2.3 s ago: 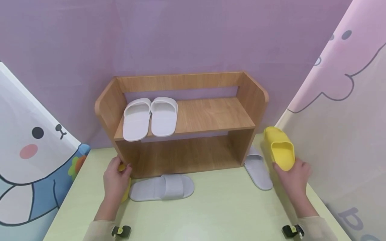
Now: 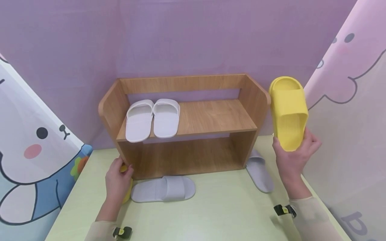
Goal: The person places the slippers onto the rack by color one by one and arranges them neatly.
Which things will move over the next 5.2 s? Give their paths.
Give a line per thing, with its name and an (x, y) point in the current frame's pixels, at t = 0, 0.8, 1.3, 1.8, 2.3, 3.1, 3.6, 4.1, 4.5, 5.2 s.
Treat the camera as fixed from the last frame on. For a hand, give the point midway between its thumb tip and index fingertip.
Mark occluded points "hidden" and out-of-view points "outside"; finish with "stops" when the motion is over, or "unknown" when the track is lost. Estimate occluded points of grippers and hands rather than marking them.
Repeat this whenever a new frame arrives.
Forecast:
yellow slipper: (289, 114) (288, 109) (265, 113) (250, 111) (236, 110) (230, 113) (231, 113) stops
right hand: (289, 132) (288, 130) (272, 133) (258, 131) (244, 126) (236, 123) (236, 122) (233, 122) (232, 121) (246, 126)

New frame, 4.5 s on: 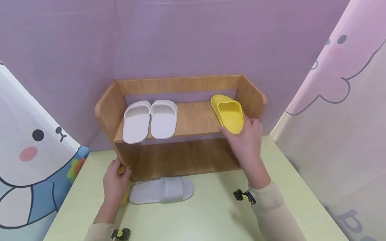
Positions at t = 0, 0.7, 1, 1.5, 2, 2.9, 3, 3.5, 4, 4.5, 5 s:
left hand: (126, 163) (126, 163) (126, 163) (126, 162) (126, 163) (126, 163) (126, 163) (122, 168) (118, 178) (117, 185) (115, 187)
right hand: (229, 121) (243, 126) (260, 132) (253, 140) (248, 144) (246, 146) stops

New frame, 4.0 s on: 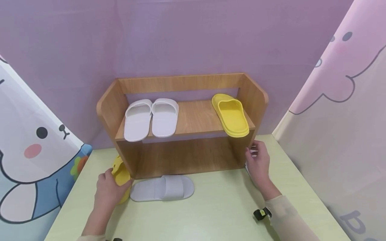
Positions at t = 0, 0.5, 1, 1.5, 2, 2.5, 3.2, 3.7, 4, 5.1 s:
yellow slipper: (122, 177) (121, 178) (120, 178) (119, 172) (115, 165) (112, 161) (105, 152) (99, 144) (92, 139) (89, 136)
left hand: (120, 176) (119, 183) (117, 184) (114, 181) (110, 175) (108, 171) (102, 164) (98, 160) (94, 158) (92, 158)

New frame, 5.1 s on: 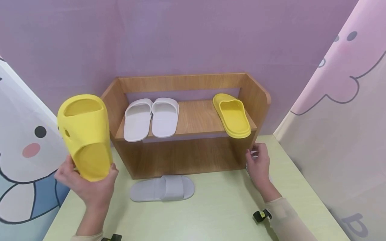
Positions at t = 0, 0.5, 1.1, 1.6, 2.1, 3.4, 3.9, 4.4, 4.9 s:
yellow slipper: (86, 137) (114, 134) (139, 127) (162, 119) (185, 116) (200, 112) (202, 113) (206, 115) (208, 115)
left hand: (91, 158) (109, 156) (129, 148) (151, 136) (176, 130) (196, 125) (201, 126) (209, 131) (212, 131)

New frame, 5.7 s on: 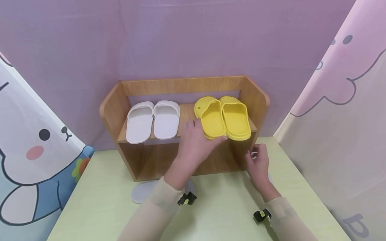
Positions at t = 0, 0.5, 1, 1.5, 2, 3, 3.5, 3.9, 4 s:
left hand: (215, 131) (211, 135) (198, 148) (184, 176) (168, 187) (154, 192) (150, 193) (151, 196) (151, 196)

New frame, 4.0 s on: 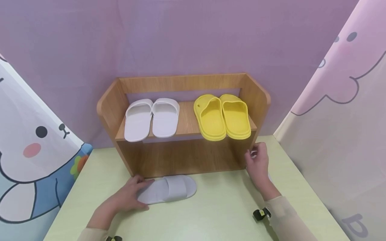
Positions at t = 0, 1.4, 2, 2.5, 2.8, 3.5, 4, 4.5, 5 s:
gray slipper: (165, 190) (169, 189) (170, 177) (165, 162) (165, 157) (166, 156) (168, 157) stops
left hand: (150, 195) (152, 195) (154, 186) (153, 173) (156, 169) (160, 166) (162, 168) (163, 170) (165, 171)

